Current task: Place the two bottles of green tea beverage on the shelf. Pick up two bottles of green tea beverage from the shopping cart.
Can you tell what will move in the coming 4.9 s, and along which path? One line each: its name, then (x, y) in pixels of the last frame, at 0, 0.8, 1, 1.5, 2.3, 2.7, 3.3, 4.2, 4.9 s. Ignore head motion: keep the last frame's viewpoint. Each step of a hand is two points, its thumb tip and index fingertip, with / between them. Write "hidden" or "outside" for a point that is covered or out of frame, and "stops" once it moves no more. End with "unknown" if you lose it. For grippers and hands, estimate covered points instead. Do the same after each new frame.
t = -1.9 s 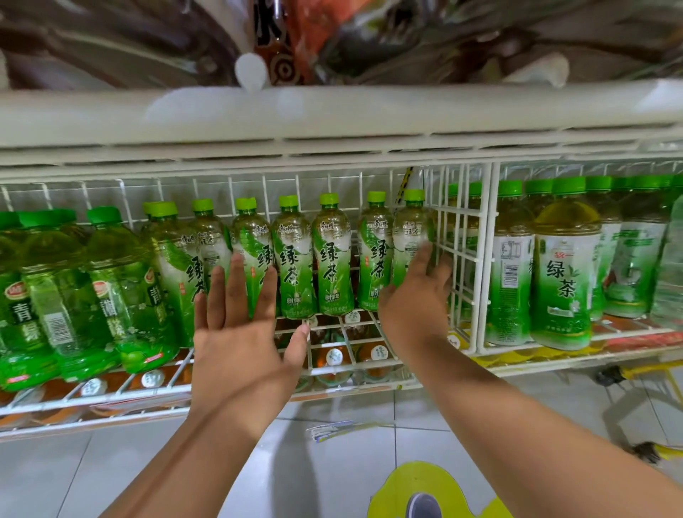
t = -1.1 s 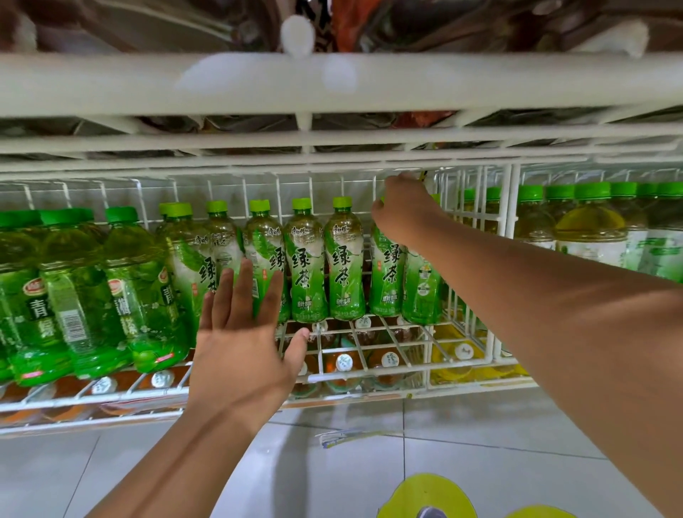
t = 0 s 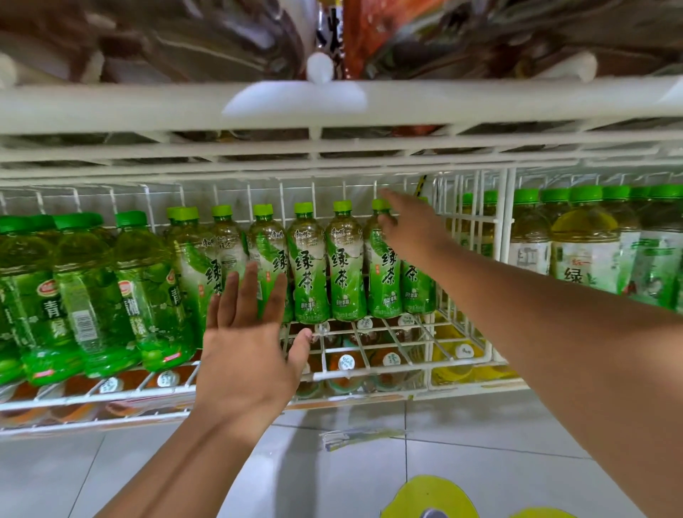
left hand: (303, 333)/(278, 281) (296, 339)/(271, 279) (294, 329)/(268, 265) (285, 361)/(253, 281) unknown
right hand: (385, 216)/(389, 189) (402, 287)/(421, 244) (381, 301)/(392, 255) (353, 339)/(371, 273) unknown

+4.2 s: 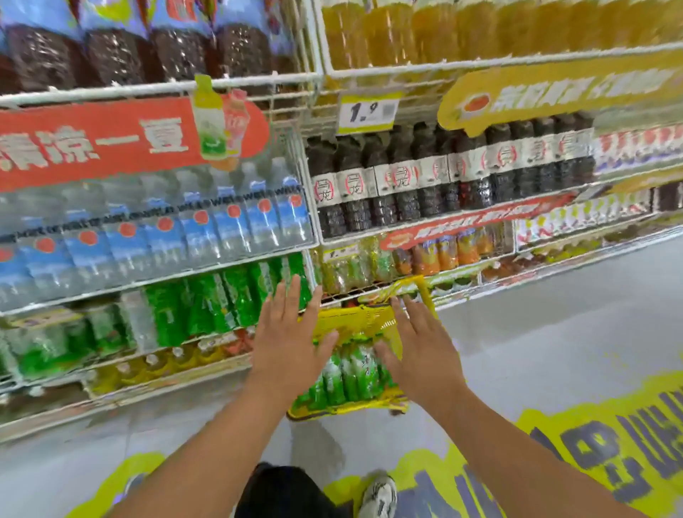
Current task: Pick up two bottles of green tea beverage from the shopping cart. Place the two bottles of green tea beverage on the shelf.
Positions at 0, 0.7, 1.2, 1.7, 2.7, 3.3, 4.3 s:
green tea bottle: hidden hidden (303, 356) (297, 368) (313, 359) (357, 303) (234, 325)
green tea bottle: hidden (365, 351) (365, 351) (363, 360) (372, 347) (427, 296) (347, 286)
left hand: (332, 329)/(314, 288) (321, 342)/(302, 321) (323, 364)/(301, 347) (312, 379)/(287, 369) (324, 365)/(303, 358) (370, 309)/(335, 293) (262, 333)/(176, 321)
right hand: (377, 337)/(397, 296) (365, 333)/(371, 306) (356, 353)/(360, 329) (355, 365)/(368, 347) (366, 358)/(371, 348) (406, 307)/(412, 291) (314, 292)/(316, 239)

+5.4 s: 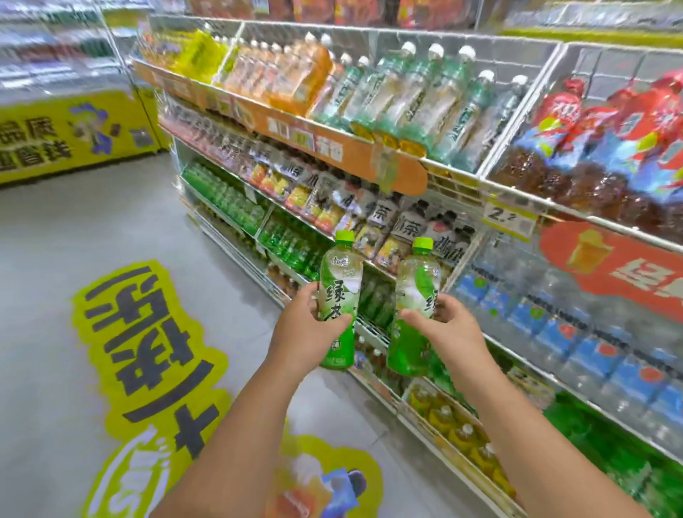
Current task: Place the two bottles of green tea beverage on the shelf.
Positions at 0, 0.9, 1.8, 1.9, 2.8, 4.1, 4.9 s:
green tea bottle: (339, 301) (283, 218) (311, 280) (321, 282) (363, 285) stops
green tea bottle: (415, 308) (289, 211) (318, 278) (326, 277) (366, 285) stops
left hand: (352, 313)/(319, 281) (285, 227)/(279, 212) (313, 287)/(313, 273) (321, 290)/(320, 276) (364, 292)/(361, 280) (357, 297)/(362, 283) (329, 277)/(339, 263)
right hand: (396, 307)/(420, 290) (303, 236)/(332, 236) (320, 299)/(331, 297) (329, 297)/(338, 296) (372, 291)/(393, 297) (369, 299)/(390, 299) (340, 286)/(363, 281)

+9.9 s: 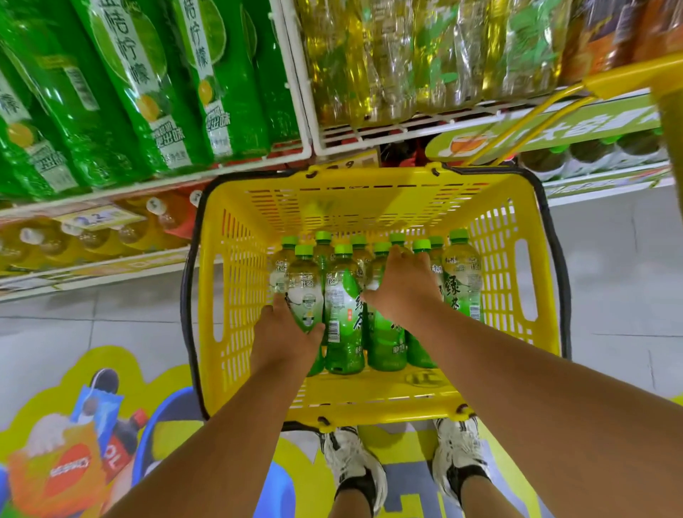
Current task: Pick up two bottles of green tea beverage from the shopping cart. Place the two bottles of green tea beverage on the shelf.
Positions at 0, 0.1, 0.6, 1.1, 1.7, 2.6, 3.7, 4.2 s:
green tea bottle: (305, 308) (305, 307) (304, 310) (301, 303) (109, 206) hidden hidden hidden
left hand: (322, 321)/(278, 295) (325, 323)/(284, 307) (323, 324)/(291, 312) (321, 315)/(289, 303) (265, 268)/(148, 217) unknown
right hand: (360, 293)/(394, 259) (359, 293)/(394, 261) (361, 306)/(389, 260) (362, 307)/(387, 269) unknown

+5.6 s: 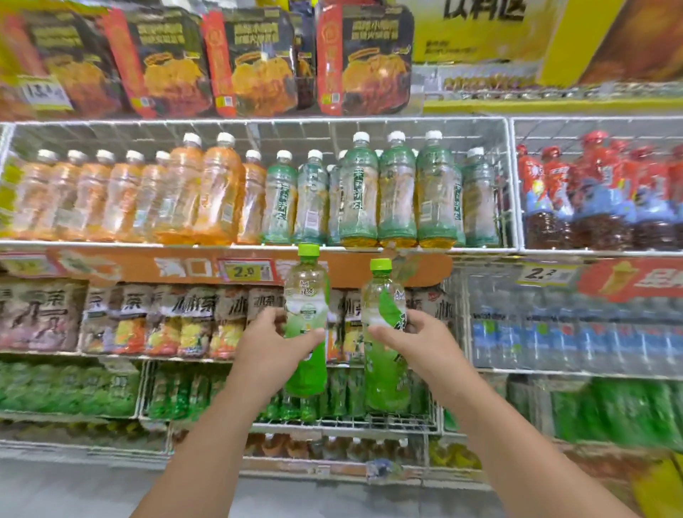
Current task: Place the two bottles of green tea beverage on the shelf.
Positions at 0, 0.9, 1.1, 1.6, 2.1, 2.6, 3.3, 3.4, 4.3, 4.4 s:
green tea bottle: (306, 320) (389, 414) (386, 425) (378, 411) (374, 389) stops
green tea bottle: (385, 334) (436, 415) (426, 434) (407, 417) (401, 395) (398, 391) stops
left hand: (324, 323)/(288, 309) (400, 425)/(381, 413) (395, 437)/(379, 426) (387, 415)/(372, 409) (382, 387)/(372, 387) (383, 387)/(370, 387) (385, 392)/(364, 380) (384, 392)/(364, 380) (373, 408)/(367, 385) (372, 407)/(366, 383)
right hand: (368, 322)/(384, 308) (424, 414)/(428, 408) (415, 433)/(418, 425) (397, 412)/(403, 409) (394, 384)/(400, 389) (389, 384)/(400, 383) (387, 384)/(401, 381) (388, 384)/(400, 379) (392, 404)/(399, 379) (391, 406)/(397, 382)

